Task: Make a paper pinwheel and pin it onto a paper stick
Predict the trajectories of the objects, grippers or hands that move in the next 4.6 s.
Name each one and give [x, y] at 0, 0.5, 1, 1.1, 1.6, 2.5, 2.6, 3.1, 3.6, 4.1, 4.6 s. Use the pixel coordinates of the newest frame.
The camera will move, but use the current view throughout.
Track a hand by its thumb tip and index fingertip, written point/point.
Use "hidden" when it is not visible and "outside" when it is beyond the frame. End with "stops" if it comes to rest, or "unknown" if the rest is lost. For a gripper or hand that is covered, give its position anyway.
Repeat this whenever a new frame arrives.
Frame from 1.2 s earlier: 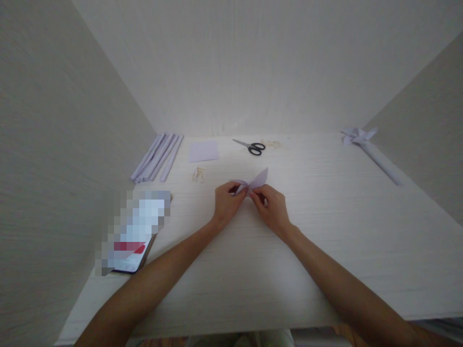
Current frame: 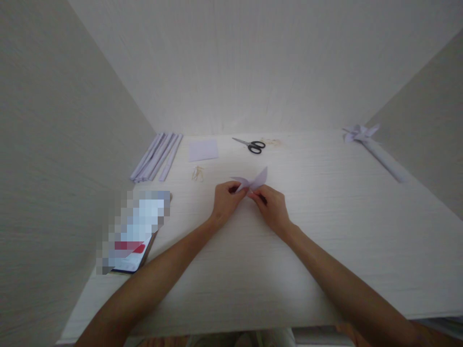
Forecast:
right hand: [249, 194]/[253, 201] [253, 190]/[255, 202] [254, 193]/[254, 202] [253, 193]/[255, 202] [251, 192]/[253, 196] [253, 191]/[253, 197] [259, 186]/[263, 186] [254, 194]/[254, 186] stops

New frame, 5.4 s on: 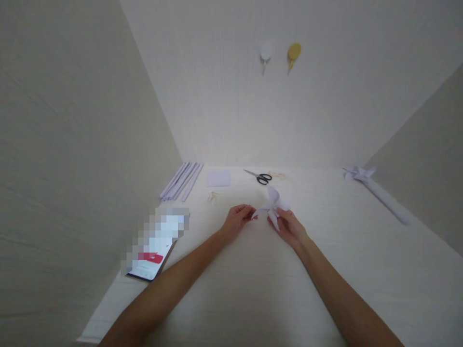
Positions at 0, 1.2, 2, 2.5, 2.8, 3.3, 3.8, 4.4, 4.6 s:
lavender paper pinwheel head: [273, 206] [271, 207] [272, 208] [272, 206] [265, 211] [262, 215] [263, 213] [281, 206] [283, 205]
rolled lavender paper stick: [192, 182] hidden [200, 172] [241, 234] [247, 246] [245, 249] [246, 245] [247, 240] [247, 241]
right hand: [275, 209]/[273, 209] [274, 208]/[276, 206] [275, 208]/[277, 208] [277, 209]/[278, 209] [272, 213]/[271, 210] [267, 217]/[266, 209] [268, 216]/[269, 204] [281, 206]/[283, 204] [282, 205]/[282, 202]

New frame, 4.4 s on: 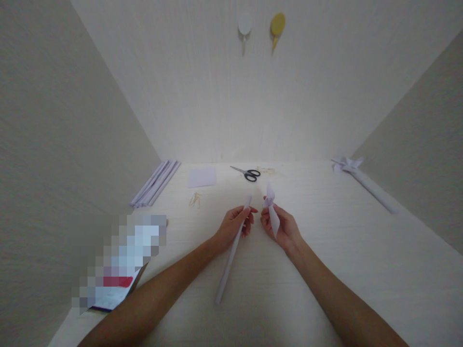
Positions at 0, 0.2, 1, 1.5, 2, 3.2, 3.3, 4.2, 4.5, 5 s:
lavender paper pinwheel head: [271, 205] [273, 205] [267, 204] [264, 204] [261, 205] stops
left hand: [251, 208]/[256, 213] [252, 209]/[258, 209] [254, 212]/[258, 207] [256, 212]/[262, 211] [256, 212]/[258, 219] [256, 213]/[255, 218] stops
right hand: [271, 206]/[273, 203] [272, 205]/[272, 201] [267, 206]/[270, 203] [267, 206]/[268, 205] [263, 209]/[266, 200] [261, 207]/[261, 199] [261, 207]/[262, 199] [262, 210]/[264, 202] stops

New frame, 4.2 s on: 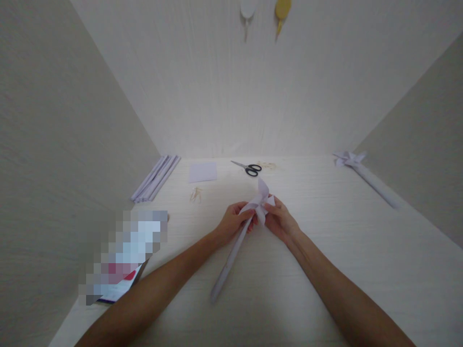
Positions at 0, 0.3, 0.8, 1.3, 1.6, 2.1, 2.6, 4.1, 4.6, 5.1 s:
lavender paper pinwheel head: [261, 202] [262, 203] [260, 203] [264, 201] [280, 191] [235, 164] [242, 163] [265, 178] [257, 174] [255, 173]
rolled lavender paper stick: [234, 252] [234, 251] [233, 251] [235, 246] [252, 237] [245, 210] [248, 209] [247, 219] stops
left hand: [257, 210]/[257, 213] [257, 210]/[257, 214] [258, 210]/[257, 214] [259, 212]/[259, 216] [266, 231]/[255, 232] [248, 200]/[248, 206] [256, 210]/[252, 199] [249, 222]/[259, 213] [252, 218]/[258, 210] [252, 217]/[259, 208]
right hand: [263, 204]/[265, 196] [264, 205]/[265, 197] [263, 205]/[266, 197] [268, 202]/[267, 194] [282, 194]/[283, 191] [251, 216]/[255, 211] [247, 224]/[259, 224] [274, 201]/[289, 181] [272, 202]/[275, 188] [261, 210]/[258, 198]

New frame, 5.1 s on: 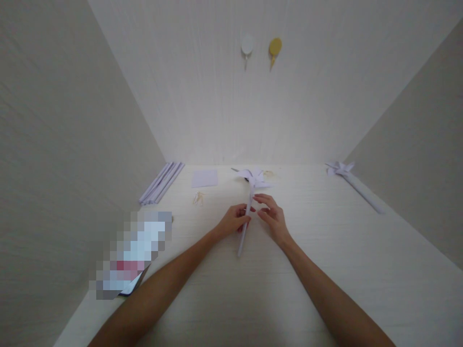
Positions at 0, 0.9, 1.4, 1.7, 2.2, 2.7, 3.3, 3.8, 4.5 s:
lavender paper pinwheel head: [253, 179] [251, 178] [250, 178] [255, 179] [259, 183] [259, 182] [258, 181] [252, 178] [223, 169]
rolled lavender paper stick: [246, 220] [245, 219] [246, 219] [246, 220] [246, 220] [247, 220] [247, 219] [246, 218] [240, 204]
left hand: [250, 219]/[256, 211] [248, 219]/[255, 212] [249, 218]/[254, 211] [250, 220]/[255, 213] [249, 221]/[257, 214] [251, 220]/[257, 213] [251, 220]/[257, 212] [253, 217]/[255, 211] [251, 208]/[247, 207]
right hand: [258, 212]/[256, 201] [270, 206]/[278, 189] [269, 206]/[267, 195] [263, 210]/[257, 202] [272, 205]/[286, 185] [271, 206]/[272, 191] [271, 206]/[274, 196] [271, 204]/[279, 195] [248, 218]/[247, 214]

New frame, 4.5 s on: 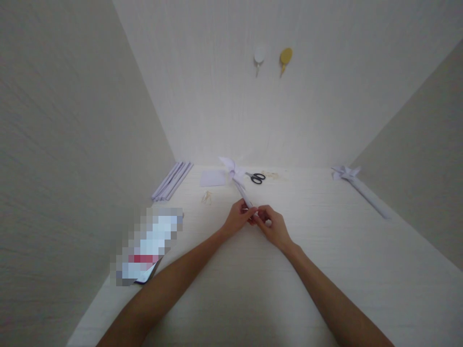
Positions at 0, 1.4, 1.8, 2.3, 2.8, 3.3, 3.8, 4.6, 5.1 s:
lavender paper pinwheel head: [233, 170] [331, 172] stops
rolled lavender paper stick: [249, 203] [352, 195] [349, 195] [352, 199] stops
left hand: [259, 207]/[255, 207] [260, 218]/[258, 221] [259, 218]/[257, 220] [256, 208]/[252, 224] [246, 198]/[248, 221] [245, 188]/[244, 200] [220, 177]/[221, 173] [225, 179]/[225, 176] [224, 179]/[225, 177]
right hand: [256, 216]/[255, 213] [354, 201]/[352, 200] [352, 199]/[354, 197] [267, 183]/[264, 196] [249, 187]/[249, 198] stops

